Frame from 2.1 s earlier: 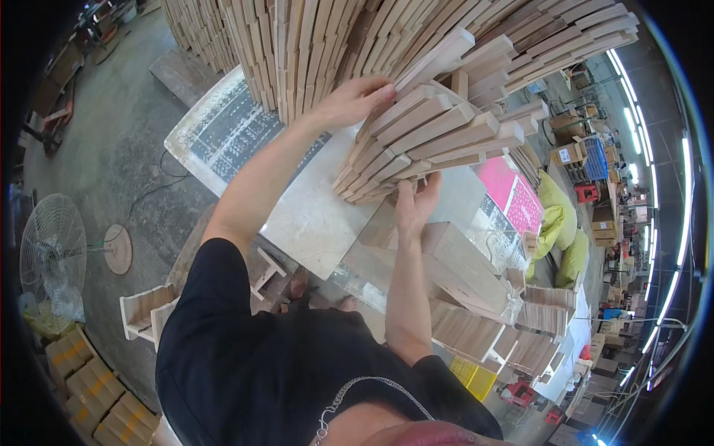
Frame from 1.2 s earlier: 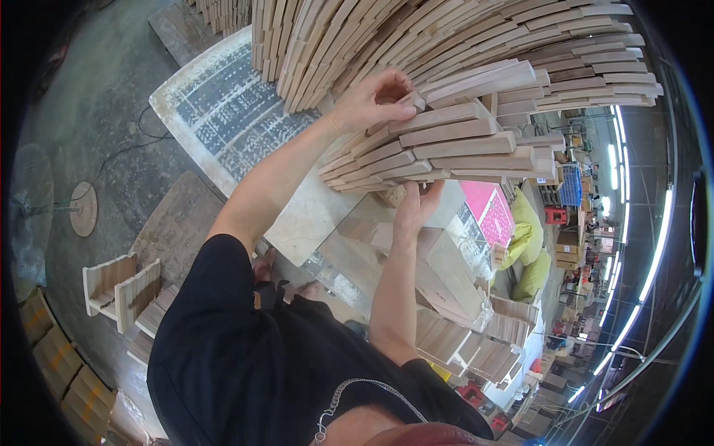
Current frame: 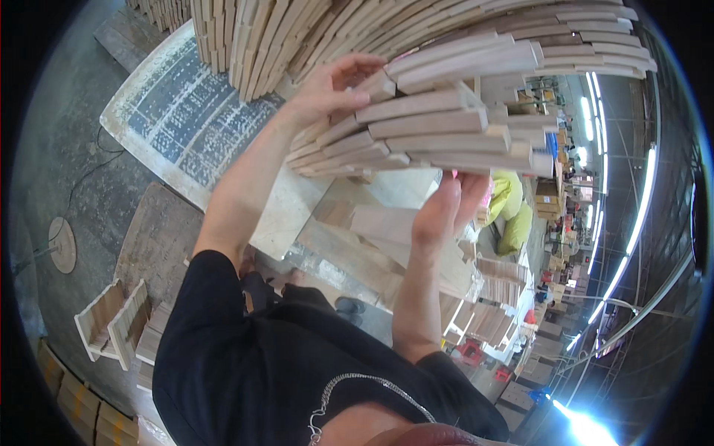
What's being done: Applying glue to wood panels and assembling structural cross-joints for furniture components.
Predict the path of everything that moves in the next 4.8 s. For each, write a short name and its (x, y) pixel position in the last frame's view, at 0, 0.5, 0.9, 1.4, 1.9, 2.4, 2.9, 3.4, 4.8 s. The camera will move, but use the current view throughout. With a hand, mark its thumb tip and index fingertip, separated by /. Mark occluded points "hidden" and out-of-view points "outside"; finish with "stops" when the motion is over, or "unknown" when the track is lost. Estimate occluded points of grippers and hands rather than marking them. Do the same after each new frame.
tall stack of wooden cross frames: (430, 115) (444, 147) (443, 152) (441, 124) (410, 114) (409, 110) (393, 93) (382, 98) (336, 231)
H-shaped wooden frame: hidden hidden hidden hidden hidden hidden hidden (245, 308) (220, 268)
left hand: (367, 103)/(382, 64) (379, 147)/(380, 80) (383, 162)/(374, 77) (372, 144)/(374, 65) (372, 142)/(366, 58) (414, 174)/(402, 28) (393, 161)/(359, 45) (383, 152)/(354, 52) (207, 266)/(199, 263)
right hand: (454, 180)/(482, 150) (439, 210)/(479, 179) (429, 205)/(468, 185) (470, 187)/(511, 154) (426, 168)/(495, 140) (504, 147)/(524, 107) (486, 130)/(458, 98) (461, 131)/(442, 95) (320, 316)/(319, 303)

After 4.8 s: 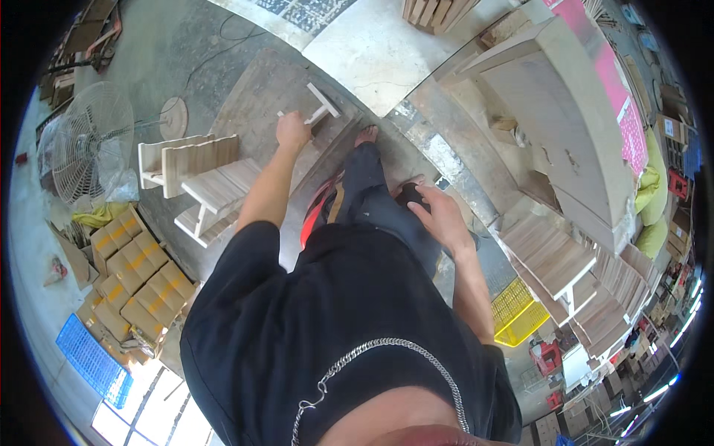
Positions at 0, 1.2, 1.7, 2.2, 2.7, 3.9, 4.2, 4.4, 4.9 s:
H-shaped wooden frame: (314, 115) (311, 107) (323, 341) (433, 302) (461, 254) (512, 137) (512, 139) (511, 140) (517, 137)
H-shaped wooden frame: hidden (578, 284) (570, 313) (445, 267) (462, 238) (516, 151) (516, 153) (516, 155) (521, 156)
left hand: (309, 124)/(302, 120) (307, 97)/(303, 98) (332, 206)/(337, 196) (426, 260)/(426, 251) (448, 215)/(444, 212) (510, 129)/(505, 114) (519, 126)/(518, 112) (513, 124)/(510, 109) (512, 123)/(512, 106)
right hand: (414, 206)/(419, 190) (565, 315)/(579, 310) (535, 328)/(543, 329) (444, 263)/(445, 253) (457, 234)/(453, 228) (518, 222)/(513, 209) (467, 285)/(461, 275) (463, 296)/(458, 286) (461, 289)/(455, 280)

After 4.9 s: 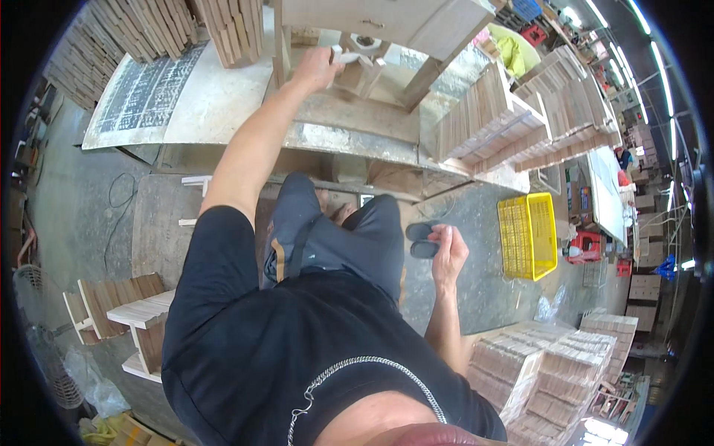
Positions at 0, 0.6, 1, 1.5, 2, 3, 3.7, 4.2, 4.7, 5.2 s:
H-shaped wooden frame: (350, 64) (229, 103) stops
H-shaped wooden frame: (366, 70) (240, 98) (230, 104) stops
H-shaped wooden frame: (203, 198) (203, 198) (203, 198) (204, 200) (294, 192) (341, 131) (350, 56) (347, 61) (351, 70) (267, 119)
H-shaped wooden frame: hidden hidden (531, 118) (409, 143) (299, 176) (345, 130) (364, 59) (358, 68) (368, 77) (288, 112)
left hand: (341, 65)/(332, 58) (200, 124)/(208, 127) (182, 139)/(198, 142) (210, 211)/(204, 215) (278, 221)/(273, 209) (309, 155)/(312, 144) (346, 63)/(335, 64) (331, 60)/(319, 59) (340, 69)/(328, 68) (257, 109)/(265, 118)
right hand: (449, 226)/(436, 229) (548, 133)/(548, 117) (543, 124)/(542, 117) (439, 177)/(440, 167) (322, 188)/(322, 192) (360, 133)/(343, 148) (372, 75)/(381, 77) (410, 214)/(414, 209) (428, 235)/(429, 230) (358, 143)/(341, 117)

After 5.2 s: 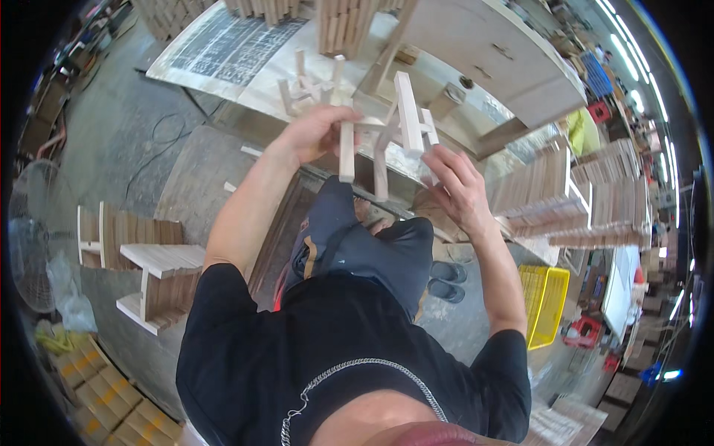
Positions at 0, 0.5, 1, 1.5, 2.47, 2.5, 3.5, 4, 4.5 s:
H-shaped wooden frame: (374, 127) (311, 81) (329, 73) (322, 75) stops
H-shaped wooden frame: (396, 129) (320, 82) (340, 78) (331, 81) stops
H-shaped wooden frame: (248, 167) (248, 167) (248, 167) (248, 167) (329, 187) (364, 192) (428, 179) (445, 113) (445, 95)
H-shaped wooden frame: hidden hidden hidden (584, 205) (427, 194) (421, 194) (422, 172) (443, 116) (452, 108)
left hand: (354, 109)/(358, 121) (306, 118)/(273, 88) (302, 105)/(293, 97) (253, 120)/(241, 114) (288, 200)/(282, 191) (322, 213)/(318, 200) (411, 178)/(408, 185) (420, 123)/(411, 116) (433, 93)/(421, 90)
right hand: (436, 177)/(433, 149) (346, 66)/(349, 63) (325, 110)/(347, 97) (583, 215)/(591, 195) (437, 213)/(437, 209) (429, 211)/(428, 208) (433, 188)/(427, 188) (467, 126)/(443, 130) (468, 152)/(459, 153)

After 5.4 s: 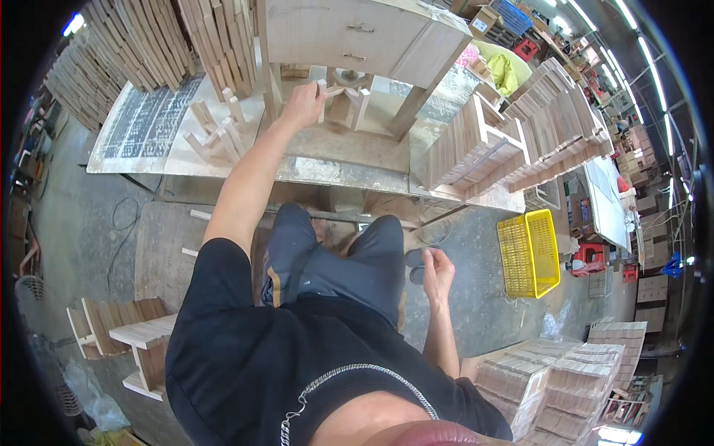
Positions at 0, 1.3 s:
H-shaped wooden frame: (337, 94) (274, 183)
H-shaped wooden frame: (353, 100) (267, 146)
left hand: (326, 94)/(315, 94) (252, 211)/(250, 190)
right hand: (426, 252)/(425, 253) (302, 153)/(296, 135)

